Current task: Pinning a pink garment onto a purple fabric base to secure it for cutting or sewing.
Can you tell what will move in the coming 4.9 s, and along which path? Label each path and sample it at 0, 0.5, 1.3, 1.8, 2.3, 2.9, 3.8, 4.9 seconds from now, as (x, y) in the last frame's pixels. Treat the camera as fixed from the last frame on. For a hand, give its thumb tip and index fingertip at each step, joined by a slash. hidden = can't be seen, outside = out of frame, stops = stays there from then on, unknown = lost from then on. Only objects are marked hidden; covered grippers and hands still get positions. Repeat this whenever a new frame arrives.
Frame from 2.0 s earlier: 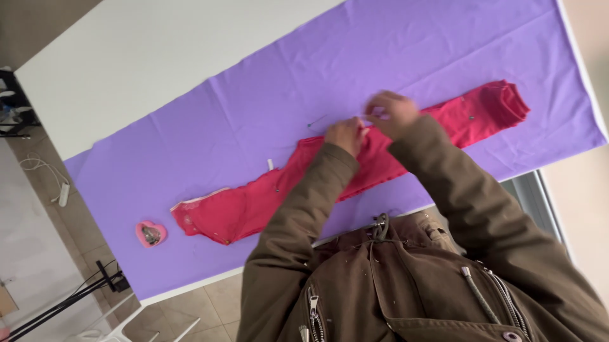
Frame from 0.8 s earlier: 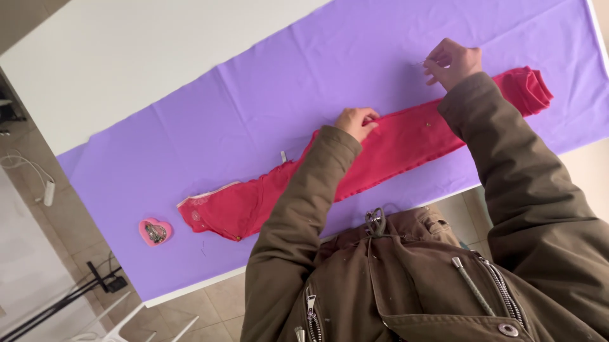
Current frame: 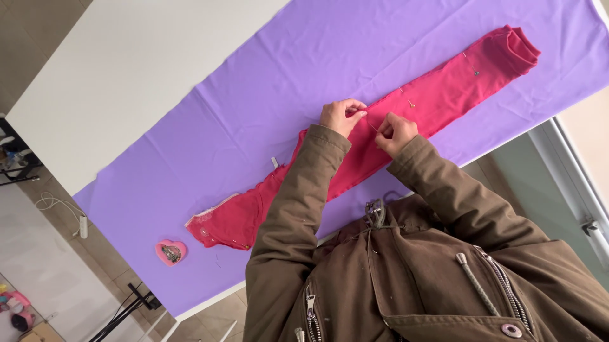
pink garment: (360, 152) (358, 152) (360, 148) (365, 147) (365, 147) (365, 147) (365, 147) (390, 134)
dark-headed sewing pin: (373, 126) (367, 126) (477, 57) stops
left hand: (366, 111)/(363, 105) (365, 112)/(364, 107) (357, 113)/(356, 105) (328, 131)/(326, 122) (214, 239)/(211, 240) (197, 232)/(189, 234) (190, 236)/(184, 237) (269, 176)/(255, 168)
right hand: (379, 135)/(383, 132) (371, 132)/(374, 130) (411, 112)/(411, 106) (481, 87)/(494, 56) (424, 98)/(417, 94) (363, 172)/(360, 170) (198, 260)/(184, 254) (293, 183)/(295, 180)

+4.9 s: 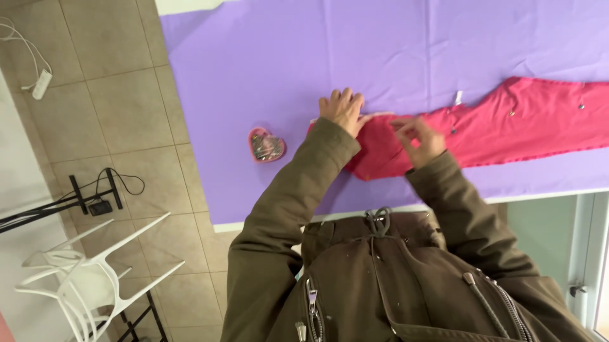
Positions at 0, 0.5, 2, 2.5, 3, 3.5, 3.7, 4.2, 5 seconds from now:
pink garment: (504, 123) (518, 121) (527, 115) (523, 113) (530, 110) (527, 114) (526, 114) (521, 116) (521, 115)
dark-headed sewing pin: hidden hidden (433, 125) (409, 127) (413, 133) (411, 134) (410, 133) stops
left hand: (365, 119)/(356, 104) (347, 123)/(346, 110) (408, 124)/(398, 100) (411, 118)/(400, 110) (417, 119)/(413, 113) (414, 115)/(408, 112) (413, 116)/(409, 113) (408, 123)/(404, 121) (367, 120)/(357, 113)
right hand: (398, 132)/(402, 129) (387, 166)/(393, 165) (440, 129)/(444, 127) (415, 135)/(417, 134) (418, 136)/(420, 136) (417, 136)/(418, 136) (418, 135)/(419, 135) (421, 132)/(425, 133) (421, 136)/(440, 104)

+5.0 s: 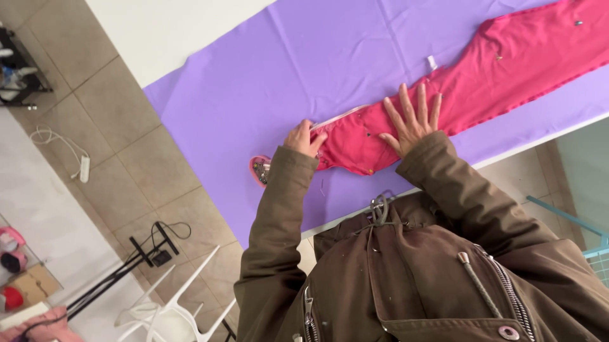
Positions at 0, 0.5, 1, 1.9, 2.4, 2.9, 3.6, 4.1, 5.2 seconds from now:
pink garment: (485, 78) (486, 73) (519, 16) outside outside (363, 35) (384, 73) (382, 64) (352, 47)
left hand: (322, 133)/(310, 128) (324, 142)/(309, 132) (356, 119)/(363, 93) (426, 24)/(419, 24) (393, 45)/(400, 31) (271, 103)/(276, 91) (251, 139)/(244, 137) (230, 137)/(213, 139) outside
right hand: (378, 135)/(388, 97) (380, 130)/(394, 85) (390, 98)/(374, 95) unknown

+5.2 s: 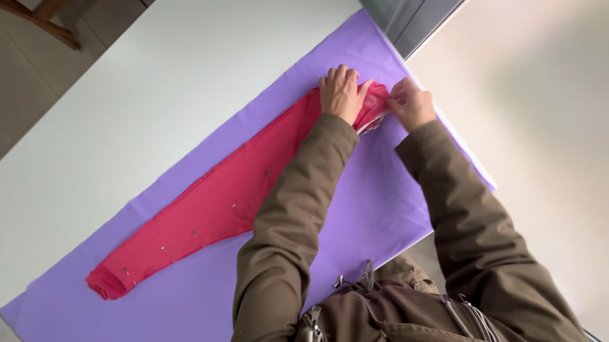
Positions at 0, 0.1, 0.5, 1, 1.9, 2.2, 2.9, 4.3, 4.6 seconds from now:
pink garment: (243, 185) (242, 178) (243, 181) (238, 182) (243, 186) (241, 188) (258, 188) (274, 185) (265, 179)
left hand: (370, 81)/(356, 78) (377, 78)/(362, 78) (363, 70)/(359, 69) (365, 74)/(360, 76) (375, 106)/(382, 90) (379, 115)/(384, 87) (259, 221)/(245, 200) (122, 266)/(117, 267) (103, 270)/(92, 270)
right hand: (389, 101)/(396, 92) (388, 104)/(397, 91) (386, 104)/(390, 99) (387, 99)/(393, 96) (389, 108)/(395, 107) (390, 110)/(394, 108) (332, 165)/(317, 135) unknown

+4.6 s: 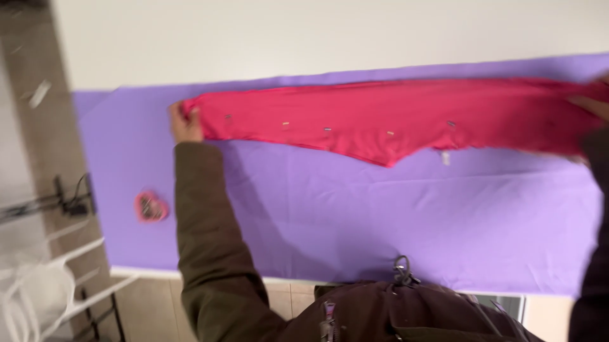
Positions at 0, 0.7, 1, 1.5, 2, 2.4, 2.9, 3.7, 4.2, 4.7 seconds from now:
left hand: (195, 106)/(185, 100) (204, 118)/(187, 115) (206, 124)/(191, 120) (202, 112)/(191, 108) (302, 110)/(304, 93) (350, 116)/(348, 83) (286, 108)/(272, 83) (227, 118)/(213, 118) (212, 120)/(211, 112) (220, 112)/(208, 116)
right hand: (569, 103)/(582, 95) outside outside unknown

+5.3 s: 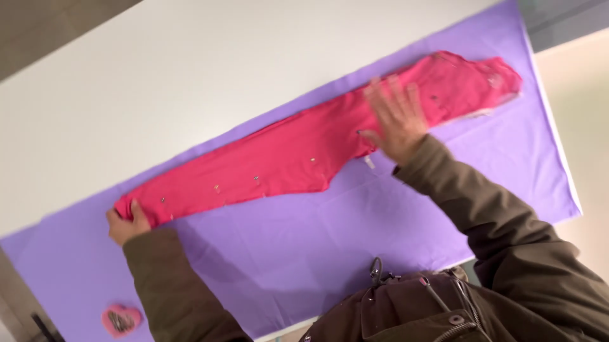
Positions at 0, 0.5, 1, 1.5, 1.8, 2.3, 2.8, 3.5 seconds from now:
pink garment: (319, 143) (311, 145) (284, 120) (284, 120) (284, 120) (284, 120) (284, 120) hidden
left hand: (135, 202)/(118, 208) (154, 206)/(125, 211) (252, 254)/(222, 250) (306, 331)/(301, 320) outside outside outside outside
right hand: (360, 133)/(367, 89) (406, 123)/(419, 81) (411, 164)/(426, 131) (297, 264)/(283, 237) outside outside outside outside

